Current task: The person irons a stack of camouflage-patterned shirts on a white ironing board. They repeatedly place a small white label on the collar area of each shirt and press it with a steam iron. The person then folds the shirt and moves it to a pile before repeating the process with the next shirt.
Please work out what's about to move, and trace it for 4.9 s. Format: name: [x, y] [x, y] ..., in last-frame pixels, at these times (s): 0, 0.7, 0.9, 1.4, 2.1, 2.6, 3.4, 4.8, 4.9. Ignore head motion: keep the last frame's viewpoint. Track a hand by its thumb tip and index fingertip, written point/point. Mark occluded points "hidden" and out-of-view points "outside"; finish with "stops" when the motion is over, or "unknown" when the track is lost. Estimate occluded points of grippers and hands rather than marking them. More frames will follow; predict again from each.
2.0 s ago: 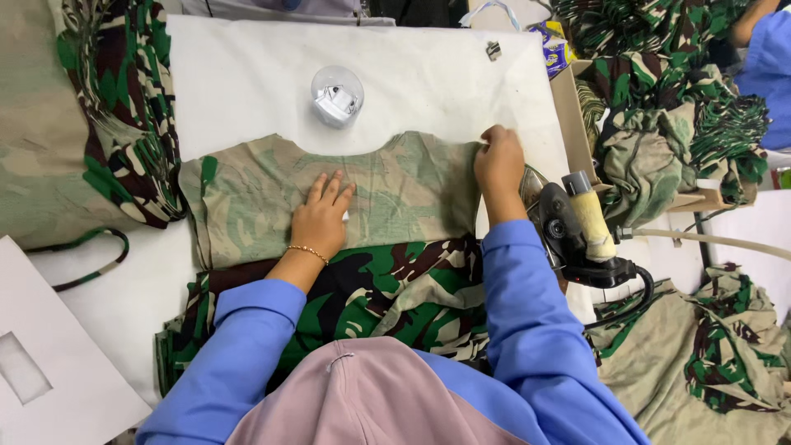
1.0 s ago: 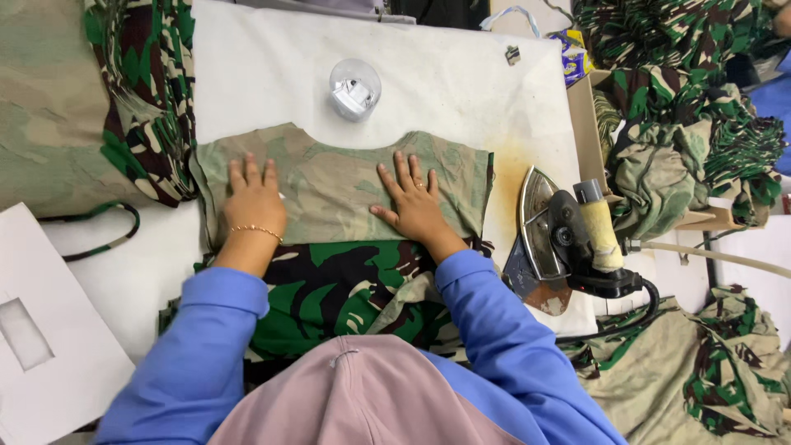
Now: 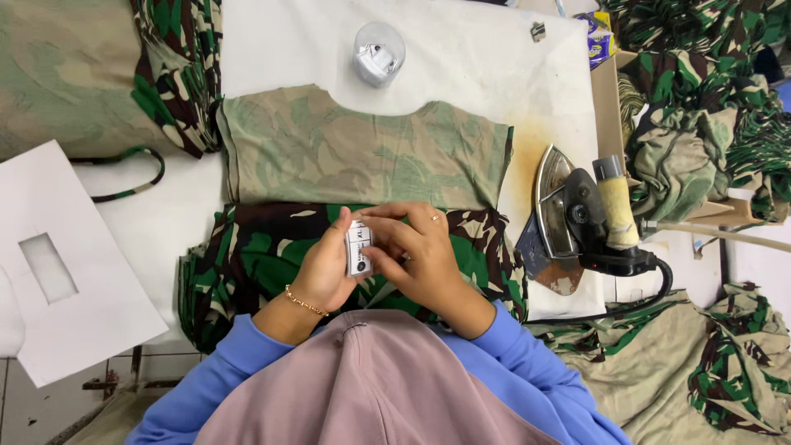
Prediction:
steam iron: [588, 213] [588, 213] [588, 213] [588, 213] [588, 213] [588, 213] [588, 213] [386, 137] [415, 150]
stack of small white labels: [358, 248] [362, 263] [340, 242] [346, 161] [350, 132] [352, 134] [350, 137] [281, 166] [288, 147]
small white label: hidden [367, 267] [362, 248] [378, 165] [372, 135] [373, 137] [374, 139] hidden hidden
left hand: [347, 205]/[386, 207] [350, 232]/[388, 219] [321, 205]/[364, 215] [363, 172]/[358, 165] [363, 149]/[358, 127] [362, 149]/[359, 129] [362, 151]/[357, 130] [286, 160]/[288, 151] [298, 147]/[288, 123]
right hand: [360, 248]/[360, 219] [368, 260]/[380, 267] [376, 248]/[384, 244] [390, 172]/[395, 167] [382, 149]/[382, 127] [383, 152]/[384, 131] [383, 152]/[385, 130] [352, 104]/[376, 91] [380, 116]/[405, 109]

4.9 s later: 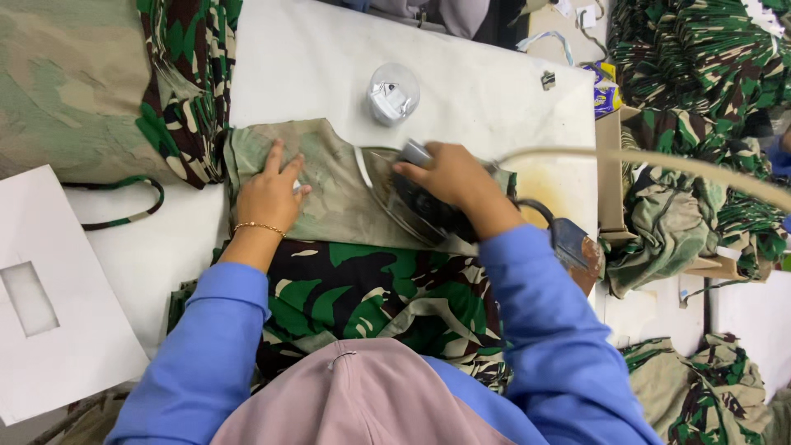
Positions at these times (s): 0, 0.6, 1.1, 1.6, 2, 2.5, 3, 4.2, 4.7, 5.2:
steam iron: [426, 198] [580, 270] [581, 260] stops
stack of small white labels: [298, 187] [293, 191] [359, 341] [225, 255] [284, 185] [282, 136] [343, 208] [358, 204] [360, 207] [361, 248]
camouflage shirt: [365, 293] [365, 293] [366, 290] [361, 274] [369, 231] [368, 203] [365, 201] [368, 199] stops
left hand: [308, 188]/[300, 162] [302, 198]/[291, 169] [361, 352]/[363, 336] [238, 269]/[250, 258] [309, 195]/[287, 188] [289, 140]/[281, 132] [336, 215]/[341, 204] [354, 209]/[367, 179] [368, 209]/[374, 180] [374, 212]/[368, 185]
right hand: [397, 168]/[421, 158] [584, 230]/[611, 232] [451, 331]/[444, 319] [490, 282]/[496, 277] [451, 210]/[458, 200] [456, 164]/[462, 158] [385, 230]/[387, 221] [459, 174]/[460, 164] [406, 252]/[421, 207] [449, 225]/[463, 195]

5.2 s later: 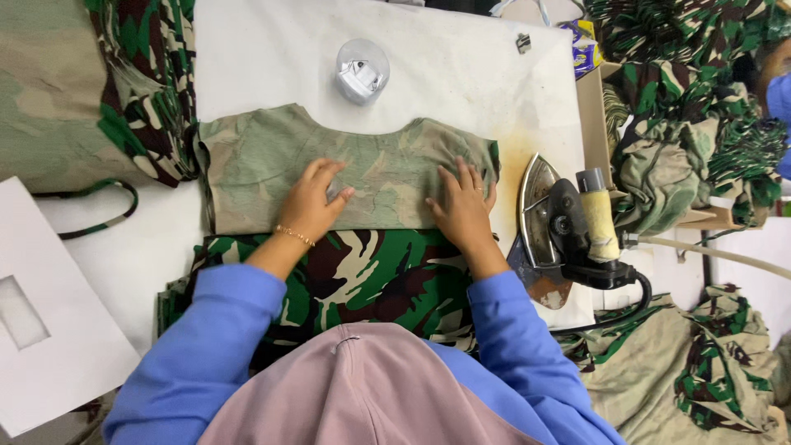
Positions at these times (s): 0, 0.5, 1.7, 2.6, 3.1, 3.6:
stack of small white labels: [340, 232] [341, 293] [332, 158] [337, 161] stops
left hand: [351, 194]/[343, 168] [336, 258]/[370, 247] [344, 173]/[341, 152] stops
right hand: [429, 202]/[441, 169] [344, 287]/[346, 264] [371, 162]/[376, 151] [368, 172]/[373, 153] stops

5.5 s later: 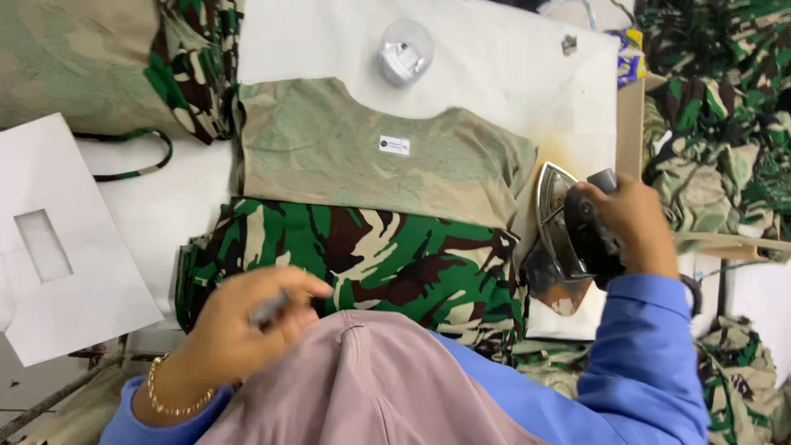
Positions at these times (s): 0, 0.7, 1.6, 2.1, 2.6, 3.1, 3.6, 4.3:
stack of small white labels: [269, 309] [266, 324] [326, 260] [334, 334] [446, 315] [310, 305] [293, 313] [261, 304]
left hand: [313, 318]/[317, 310] [278, 330]/[273, 325] [318, 266]/[327, 255] [349, 333]/[352, 322] [456, 325]/[454, 311] [305, 325]/[308, 315] [293, 329]/[297, 321] [268, 318]/[269, 308]
right hand: [579, 184]/[606, 190] [335, 310]/[346, 306] [427, 312]/[423, 297] [462, 339]/[464, 335] [460, 334]/[469, 317] [490, 328]/[495, 315] [529, 331]/[522, 333] [519, 320]/[509, 315]

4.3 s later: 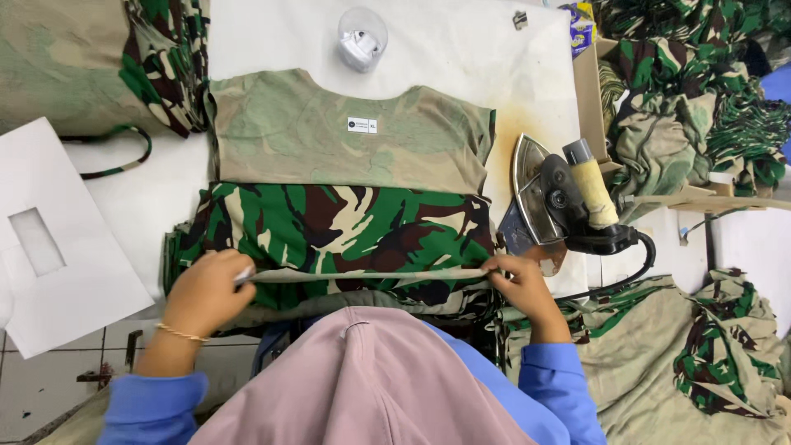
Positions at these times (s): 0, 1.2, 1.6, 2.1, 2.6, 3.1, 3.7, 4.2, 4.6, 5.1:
stack of small white labels: [243, 274] [253, 78] [300, 100] [339, 155] [325, 135] [315, 130] [344, 187] [351, 192] [354, 200] [355, 199]
camouflage shirt: [352, 235] [349, 137] [344, 126] stops
left hand: [251, 287]/[251, 278] [268, 80]/[257, 73] [301, 99]/[291, 92] [330, 158]/[337, 147] [325, 133]/[327, 106] [329, 130]/[339, 124] [328, 151]/[368, 148] [332, 157]/[374, 156] [344, 162]/[381, 163] [341, 160]/[381, 164]
right hand: [493, 273]/[483, 269] [431, 101]/[443, 93] [406, 127]/[404, 114] [382, 149]/[381, 134] [361, 133]/[366, 99] [413, 129]/[418, 107] [343, 187]/[352, 165] [349, 191]/[359, 189] [347, 189]/[356, 172] [348, 185]/[351, 168]

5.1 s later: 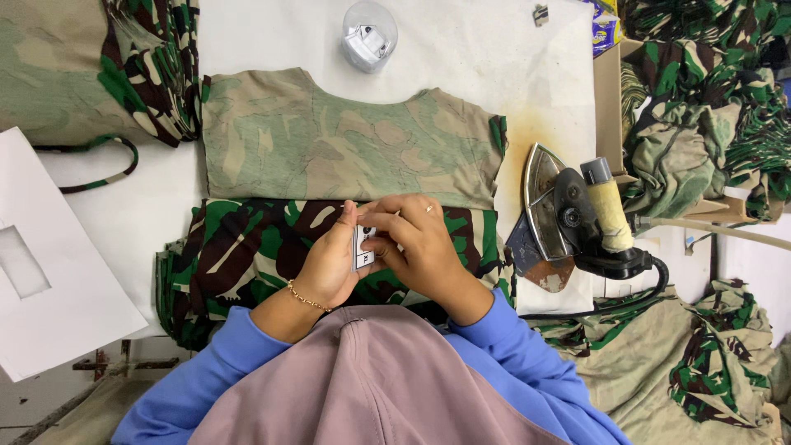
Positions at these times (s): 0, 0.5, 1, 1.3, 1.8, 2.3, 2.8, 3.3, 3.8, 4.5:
steam iron: [580, 215] [580, 215] [580, 215] [580, 215] [580, 215] [580, 215] [580, 215] [580, 215] [580, 215] [485, 178]
stack of small white labels: [363, 247] [364, 252] [331, 220] [316, 173] [305, 122] [338, 134] [335, 134] [336, 135] [313, 134] [199, 242]
small white label: hidden hidden [384, 210] [367, 172] [356, 135] [359, 135] stops
left hand: [347, 201]/[390, 200] [346, 200]/[399, 208] [333, 187]/[356, 193] [340, 179]/[333, 171] [324, 130]/[319, 121] [347, 148]/[348, 123] [347, 144]/[345, 120] [346, 145]/[346, 121] [327, 141]/[324, 113] [214, 236]/[229, 236]
right hand: [357, 238]/[360, 221] [359, 245]/[363, 221] [395, 211]/[398, 204] [381, 171]/[383, 167] [357, 119]/[345, 123] [368, 151]/[371, 128] [371, 145]/[371, 122] [371, 144]/[373, 122] [436, 141]/[440, 114] [470, 149]/[495, 129]

